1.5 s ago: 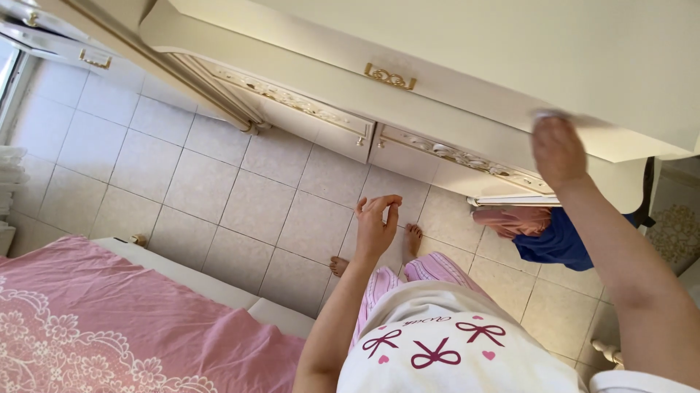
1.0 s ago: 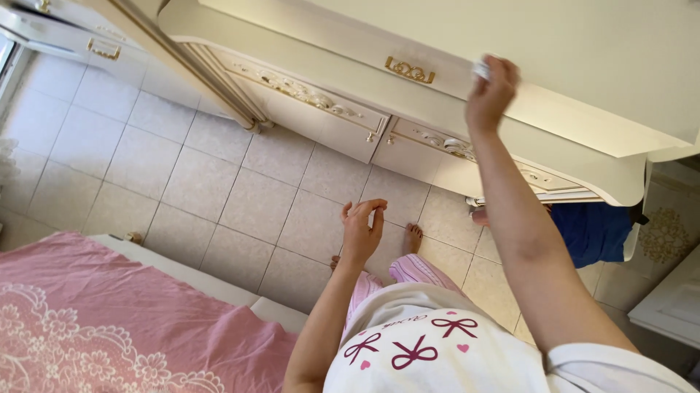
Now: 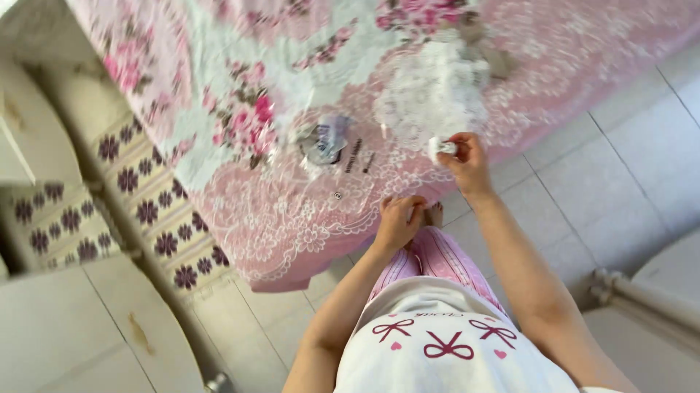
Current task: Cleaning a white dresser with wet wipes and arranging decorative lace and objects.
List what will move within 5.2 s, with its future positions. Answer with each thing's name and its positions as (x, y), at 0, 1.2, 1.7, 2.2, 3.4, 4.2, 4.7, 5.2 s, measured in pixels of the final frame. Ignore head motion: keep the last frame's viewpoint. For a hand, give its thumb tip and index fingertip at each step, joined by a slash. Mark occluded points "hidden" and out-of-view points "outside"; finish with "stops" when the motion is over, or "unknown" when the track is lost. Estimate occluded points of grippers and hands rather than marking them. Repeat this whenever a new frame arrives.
crumpled white wet wipe: (443, 147) (332, 175) (338, 180) (338, 180) hidden hidden hidden hidden
white lace doily: (432, 93) (449, 75) (598, 174) outside outside outside outside outside
left hand: (421, 212)/(425, 206) (355, 170)/(359, 169) (438, 157)/(442, 155) (571, 243)/(576, 243) outside outside outside outside
right hand: (439, 157)/(448, 144) (474, 95)/(469, 80) (584, 196)/(581, 187) outside outside outside outside outside

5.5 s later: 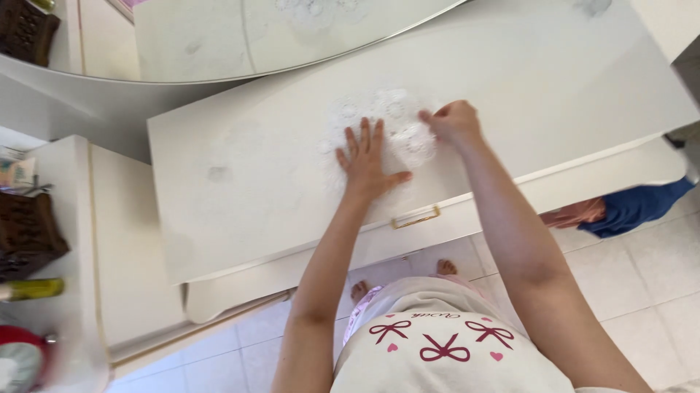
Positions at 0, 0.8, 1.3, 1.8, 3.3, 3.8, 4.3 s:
white lace doily: (355, 153) (375, 122) (382, 121) (381, 122) (379, 109) stops
white lace doily: (399, 122) (516, 70) (510, 84) (520, 78) (533, 67) stops
left hand: (411, 181)/(378, 121) (451, 123)/(405, 86) (519, 102)/(492, 80) (436, 131)/(403, 107) (437, 146)/(412, 123) (435, 149)/(409, 127) (442, 163)/(412, 138)
right hand: (421, 114)/(434, 124) (525, 98)/(532, 85) (546, 91)/(545, 78) (497, 94)/(504, 59) (422, 74)/(424, 76) (497, 90)/(498, 92) (539, 258)/(508, 247)

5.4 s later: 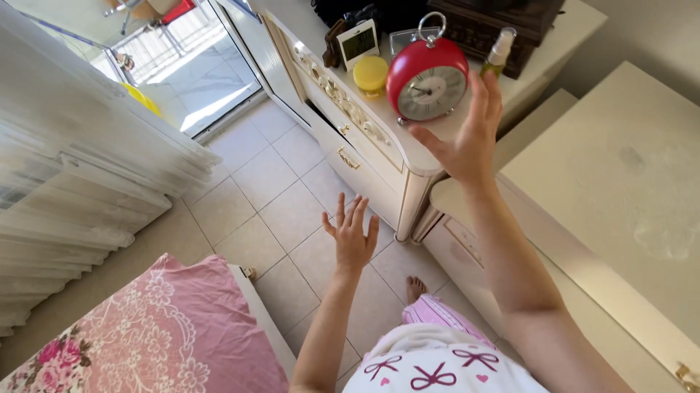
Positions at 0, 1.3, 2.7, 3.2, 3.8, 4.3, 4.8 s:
red alarm clock: (428, 81) outside outside outside outside stops
small yellow spray bottle: (498, 55) (498, 55) (498, 55) (498, 55) (498, 55) (498, 55) (464, 65)
left hand: (374, 215)/(365, 199) (610, 252)/(624, 243) outside (630, 230)/(632, 218) (529, 178)/(532, 164) (498, 83)/(478, 41) (470, 81)/(456, 58)
right hand: (414, 128)/(470, 74) outside outside outside outside (524, 13)/(525, 44) (543, 16)/(537, 22)

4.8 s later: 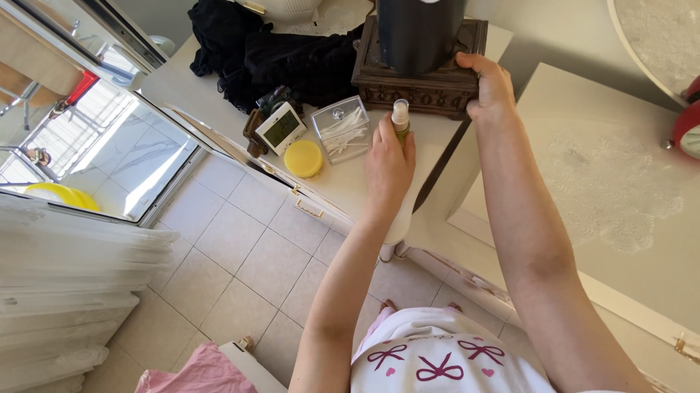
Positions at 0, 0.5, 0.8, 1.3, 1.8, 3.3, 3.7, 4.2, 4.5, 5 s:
carved wooden box with black brush holder: (420, 66) (469, 67) (582, 82) (613, 116) (588, 117) (574, 124) stops
small yellow spray bottle: (400, 120) (392, 131) (395, 131) (395, 131) (395, 131) (493, 152) (669, 220) outside outside outside
clear cotton swab box: (342, 129) (342, 129) (342, 129) (342, 129) (342, 129) (357, 125) (547, 164) outside outside outside
left hand: (412, 134)/(391, 115) (406, 139)/(383, 119) (451, 148)/(422, 129) (571, 119)/(534, 110) (558, 125)/(522, 118) (357, 149)/(340, 111) (518, 186)/(520, 140) outside outside outside
right hand: (462, 54)/(457, 56) (523, 62)/(519, 61) (650, 80)/(643, 78) (669, 110)/(669, 104) (645, 109)/(632, 104) (468, 162)/(489, 150) (624, 220)/(655, 215) outside outside outside

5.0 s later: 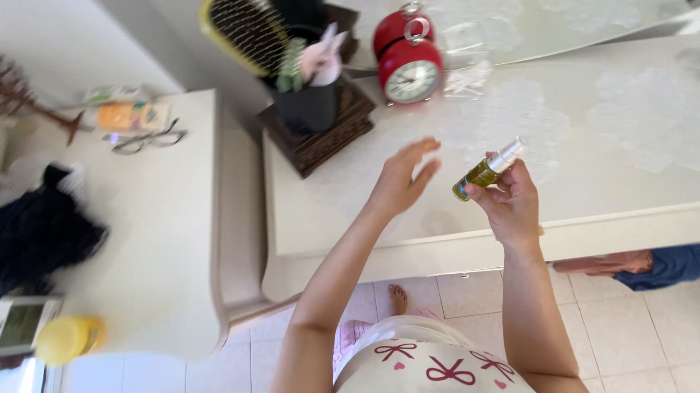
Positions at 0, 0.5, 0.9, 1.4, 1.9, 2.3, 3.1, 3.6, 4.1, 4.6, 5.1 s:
small yellow spray bottle: (487, 170) (197, 334) outside outside outside outside outside outside hidden hidden hidden
round yellow jar: (68, 340) (68, 340) (68, 340) (68, 340) (68, 340) (68, 336) (69, 328) outside outside outside outside
left hand: (437, 163)/(437, 143) (210, 351)/(188, 327) outside outside outside outside outside outside unknown
right hand: (466, 184)/(487, 157) (214, 339)/(199, 302) outside outside outside outside (69, 341)/(93, 287) outside outside outside (1, 373)/(12, 281)

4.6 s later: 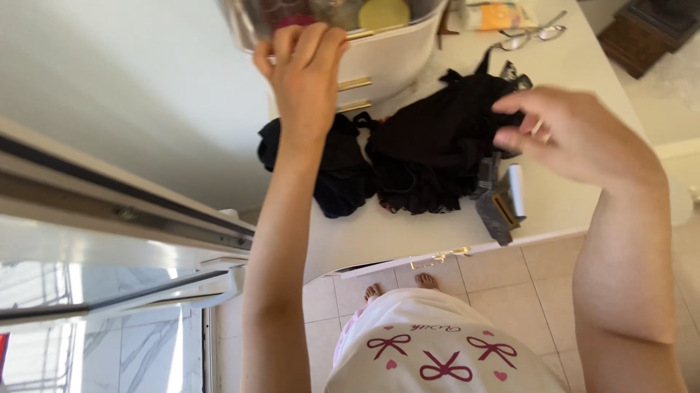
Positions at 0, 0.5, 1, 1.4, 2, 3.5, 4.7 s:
white digital clock: (515, 191) (515, 191) (515, 191) (518, 204) outside outside outside
dark ornamental figurine: (493, 203) (493, 203) (493, 203) (492, 196) outside outside outside
left hand: (352, 41)/(343, 34) (335, 53)/(338, 42) (513, 258)/(477, 182) (489, 236)/(470, 188) outside outside outside
right hand: (502, 130)/(502, 101) (480, 255)/(478, 164) (521, 242)/(515, 159) (516, 241)/(519, 176) outside outside outside

